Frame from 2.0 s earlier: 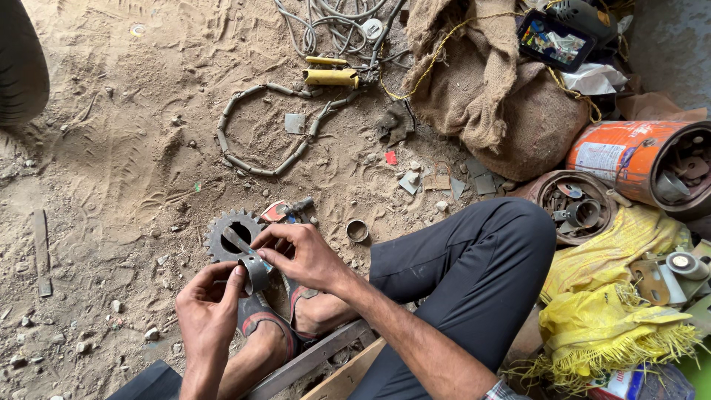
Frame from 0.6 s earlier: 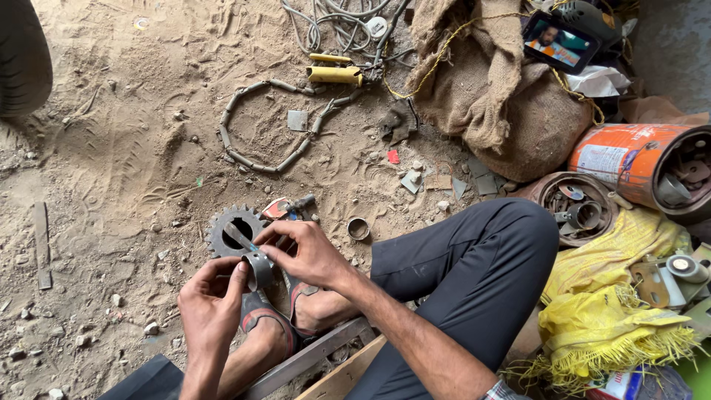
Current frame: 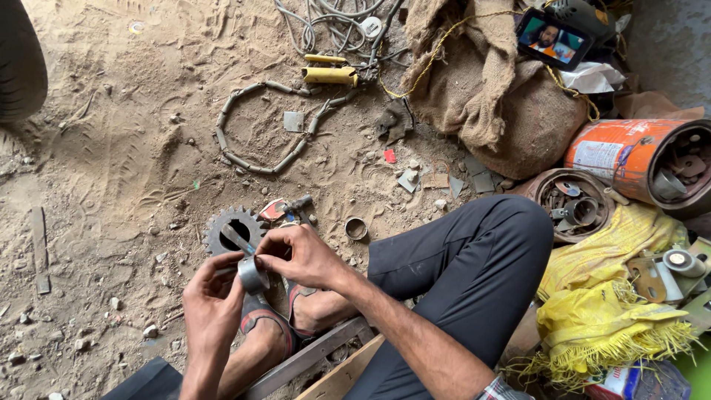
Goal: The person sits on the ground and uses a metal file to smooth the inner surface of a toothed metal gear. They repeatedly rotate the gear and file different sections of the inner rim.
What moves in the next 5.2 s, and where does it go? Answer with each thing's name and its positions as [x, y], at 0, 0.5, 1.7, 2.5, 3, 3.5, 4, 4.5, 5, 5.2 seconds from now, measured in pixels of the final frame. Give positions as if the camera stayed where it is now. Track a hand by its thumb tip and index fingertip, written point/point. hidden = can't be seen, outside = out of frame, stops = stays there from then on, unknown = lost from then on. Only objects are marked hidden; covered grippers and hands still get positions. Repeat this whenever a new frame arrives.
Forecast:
left hand: [243, 275]/[240, 257] [242, 274]/[243, 266] [245, 273]/[246, 264] [248, 273]/[248, 267] [249, 274]/[250, 268] [248, 274]/[248, 267] [247, 278]/[246, 267] [242, 273]/[243, 263] stops

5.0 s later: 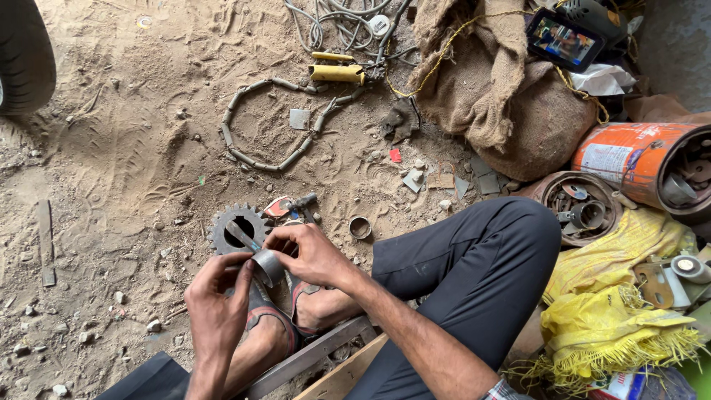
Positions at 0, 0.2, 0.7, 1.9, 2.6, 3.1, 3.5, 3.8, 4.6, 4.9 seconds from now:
left hand: [250, 266]/[249, 255] [249, 265]/[249, 256] [239, 259]/[239, 242] [281, 286]/[266, 243] [276, 285]/[256, 249] [271, 275]/[254, 249] [251, 270]/[254, 257] [254, 269]/[256, 259] [246, 264]/[247, 255] [247, 265]/[248, 256]

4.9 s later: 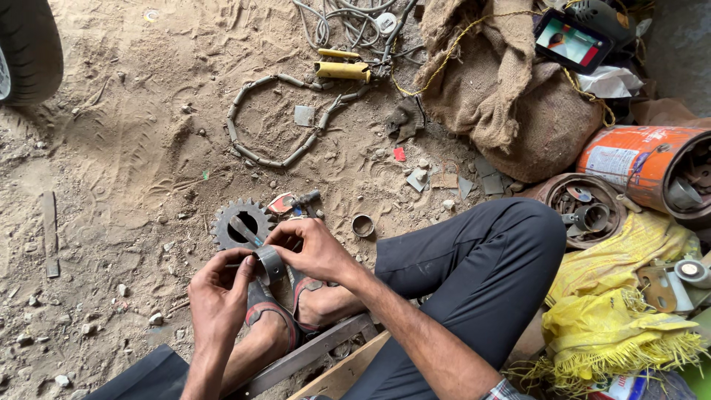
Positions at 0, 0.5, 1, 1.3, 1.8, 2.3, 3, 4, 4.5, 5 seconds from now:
short steel sleeve with a drilled hole: [270, 262] [260, 268] [268, 265] [270, 262] [266, 265] [261, 265] [257, 261] stops

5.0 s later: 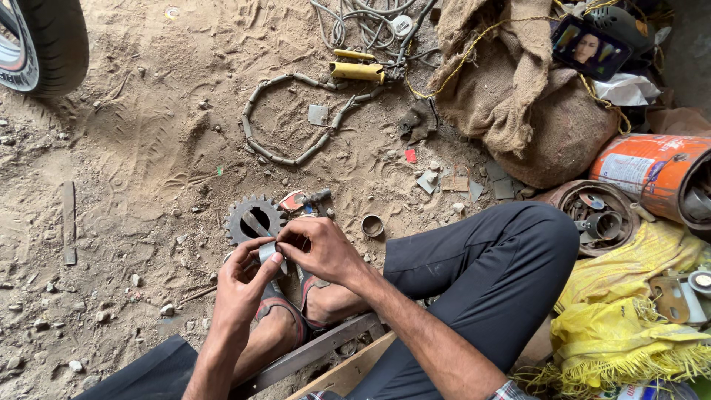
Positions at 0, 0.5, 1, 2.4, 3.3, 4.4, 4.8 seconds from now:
short steel sleeve with a drilled hole: [270, 254] [271, 254] [278, 250] [274, 253] [275, 254] [278, 256] [250, 254]
left hand: [277, 258]/[275, 242] [276, 257]/[272, 243] [285, 263]/[279, 241] [272, 254]/[275, 242] [272, 255]/[274, 243] [277, 257]/[276, 245] [237, 256]/[247, 233]
right hand: [280, 246]/[282, 237] [280, 246]/[281, 237] [281, 245]/[284, 233] [275, 246]/[280, 234] [277, 247]/[281, 235] [281, 245]/[279, 235] [296, 248]/[308, 216]

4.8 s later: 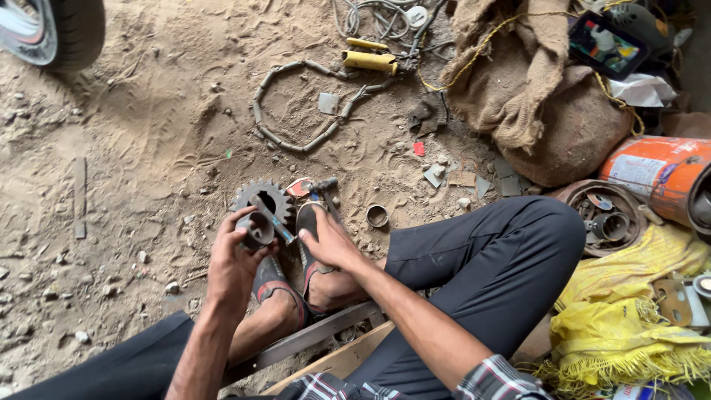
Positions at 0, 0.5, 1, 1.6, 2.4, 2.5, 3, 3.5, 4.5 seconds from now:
short steel sleeve with a drilled hole: [256, 230] [275, 227] [226, 245] [254, 242] [257, 230] [260, 234] stops
metal hand file with blue marking: [274, 220] [295, 253] [270, 252] [231, 277] [274, 239] [278, 241] stops
left hand: [243, 231]/[253, 210] [292, 246]/[270, 214] [248, 246]/[216, 227] [266, 253]/[249, 224] [270, 243]/[252, 215] [270, 246]/[253, 218] [268, 246]/[258, 214] [271, 250]/[253, 216] [270, 245]/[249, 215]
right hand: [300, 230]/[314, 199] [300, 244]/[303, 229] [295, 242]/[302, 232] [280, 238]/[283, 231] [289, 244]/[284, 230] stops

